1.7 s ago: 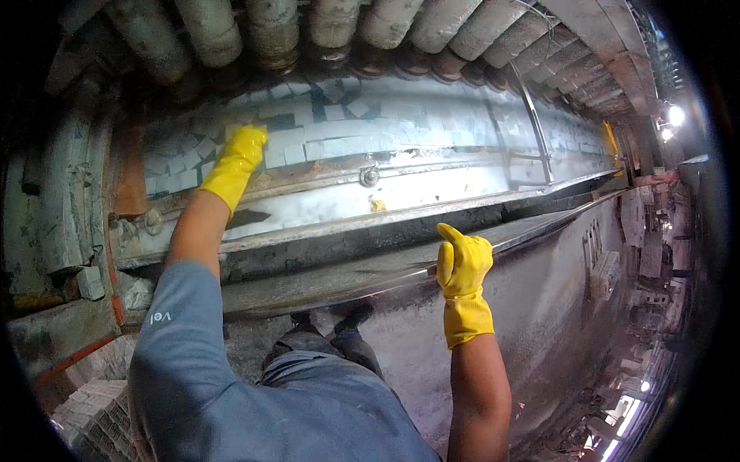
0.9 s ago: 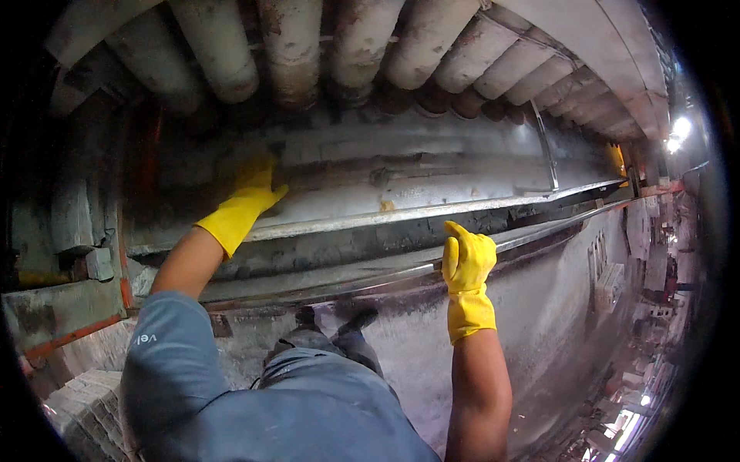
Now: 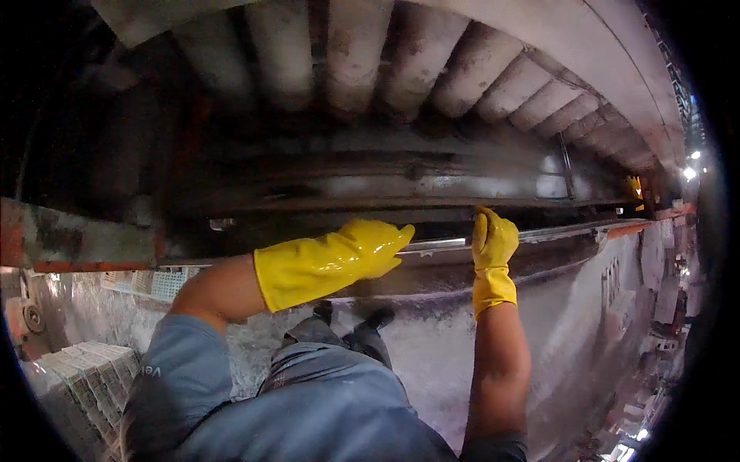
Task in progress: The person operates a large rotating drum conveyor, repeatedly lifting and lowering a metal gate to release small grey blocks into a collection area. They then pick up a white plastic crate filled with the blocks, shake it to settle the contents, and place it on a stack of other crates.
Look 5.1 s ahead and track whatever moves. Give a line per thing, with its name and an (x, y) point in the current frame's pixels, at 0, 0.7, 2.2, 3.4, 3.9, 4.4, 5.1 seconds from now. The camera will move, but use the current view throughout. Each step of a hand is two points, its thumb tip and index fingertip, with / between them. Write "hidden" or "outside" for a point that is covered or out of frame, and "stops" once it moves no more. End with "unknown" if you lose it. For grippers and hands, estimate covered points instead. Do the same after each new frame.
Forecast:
left hand: (394, 260)/(407, 228) (398, 244)/(398, 219) (367, 235)/(361, 194) (509, 179)/(505, 164) (508, 154)/(501, 143) (507, 150)/(504, 145) (517, 176)/(513, 163)
right hand: (479, 214)/(479, 209) (468, 201)/(472, 201) (517, 216)/(521, 206) (567, 214)/(573, 203) stops

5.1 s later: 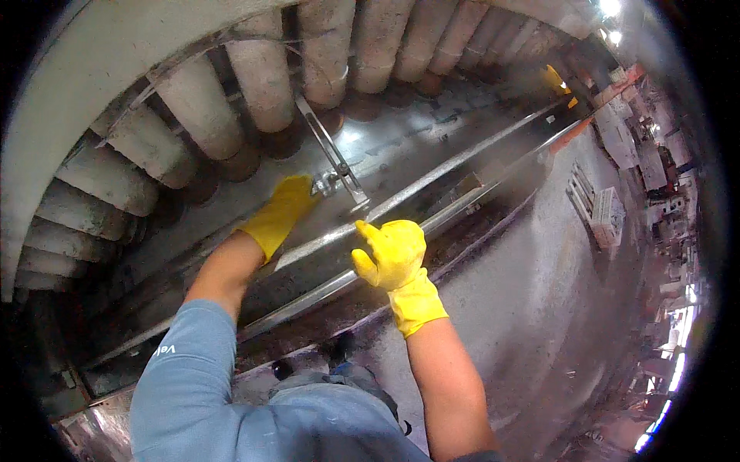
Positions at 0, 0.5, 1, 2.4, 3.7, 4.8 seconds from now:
left hand: (319, 195)/(312, 179) (271, 308)/(274, 268) (267, 331)/(260, 294) (297, 196)/(299, 181) (319, 171)/(311, 172) (314, 157)/(308, 156)
right hand: (353, 249)/(362, 221) (354, 242)/(361, 220) (354, 237)/(361, 220) (348, 253)/(353, 228) (348, 258)/(352, 231) (343, 262)/(349, 231)

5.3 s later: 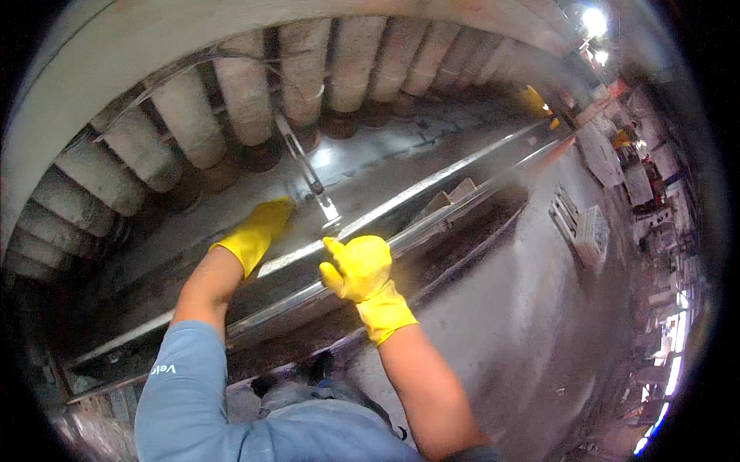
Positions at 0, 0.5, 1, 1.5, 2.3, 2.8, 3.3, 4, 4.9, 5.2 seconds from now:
left hand: (287, 219)/(290, 204) (237, 347)/(226, 306) (250, 316)/(233, 289) (251, 319)/(244, 299) (210, 317)/(195, 293) (191, 311)/(167, 299) (358, 251)/(352, 226) (471, 186)/(483, 160) (525, 158)/(532, 141) (562, 186)/(561, 175)
right hand: (321, 263)/(328, 239) (330, 250)/(333, 234) (339, 316)/(345, 303) (364, 459)/(367, 459) (362, 455)/(366, 454) (423, 441)/(418, 442) (440, 422)/(436, 426) (496, 371)/(490, 375) (554, 296)/(552, 300) (561, 279)/(558, 282)

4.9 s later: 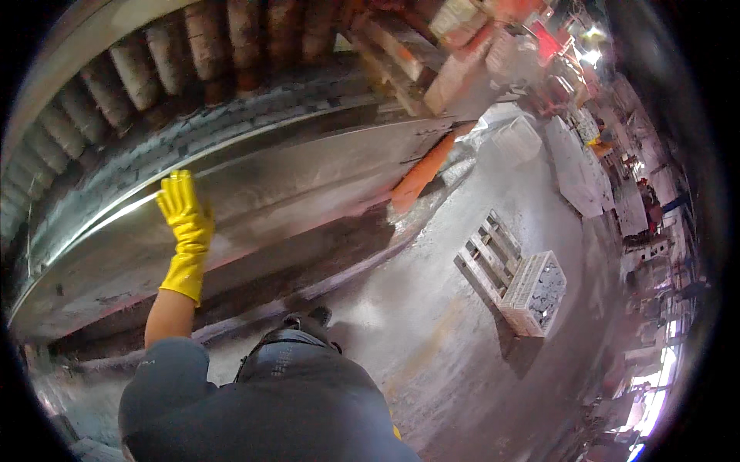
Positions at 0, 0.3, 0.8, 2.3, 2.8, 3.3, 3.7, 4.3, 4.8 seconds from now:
left hand: (209, 198)/(193, 169) (381, 234)/(387, 212) (381, 241)/(371, 233) (412, 97)/(398, 95) (423, 100)/(409, 94) (426, 93)/(411, 91) (426, 91)/(413, 91) (424, 90)/(412, 90) (400, 92)/(392, 93)
right hand: (373, 402)/(370, 405) (404, 377)/(398, 379) (457, 344)/(452, 345) (491, 122)/(489, 122) (409, 60)/(401, 52) (409, 66)/(399, 61) (381, 91)/(370, 91) (380, 80)/(367, 77) (376, 85)/(362, 81)

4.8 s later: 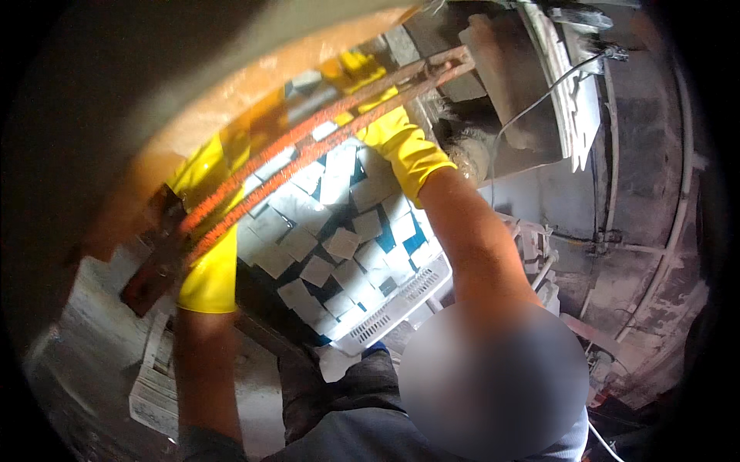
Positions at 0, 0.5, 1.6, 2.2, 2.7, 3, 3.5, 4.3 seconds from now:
flat yellow board: (374, 288) (374, 288) (374, 288) (412, 327) (470, 318) (478, 298) (536, 329) hidden
left hand: (224, 156)/(195, 130) (217, 157)/(203, 132) (354, 318)/(335, 309) (357, 347)/(345, 332) (388, 261)/(388, 241) (364, 323)/(354, 309) (346, 349)/(333, 338) (312, 381)/(297, 376)
right hand: (332, 116)/(337, 84) (324, 100)/(321, 60) (414, 271)/(412, 253) (472, 308)/(471, 298) (511, 320)/(514, 315) (516, 301)/(516, 296) (538, 348)/(533, 340) (426, 303)/(426, 281)

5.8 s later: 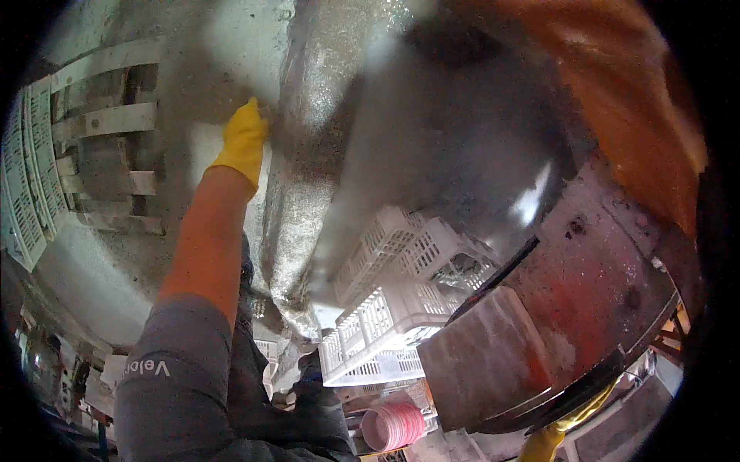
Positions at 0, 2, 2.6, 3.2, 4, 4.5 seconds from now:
white perforated plastic crate: (376, 335) (407, 304) (428, 308) (449, 321) (364, 369) (385, 343)
pile of small grey tiles: hidden (426, 333) (429, 346) (420, 380) (268, 420) (264, 380)
left hand: (263, 116)/(256, 105) (318, 327)/(307, 315) (327, 296)/(317, 286) (312, 286)/(303, 272) (270, 312)/(261, 302) (303, 359)/(302, 359)
right hand: (582, 388)/(610, 369) (480, 320)/(478, 318) (499, 341)/(503, 333) (520, 409)/(532, 391) outside outside/(502, 446)

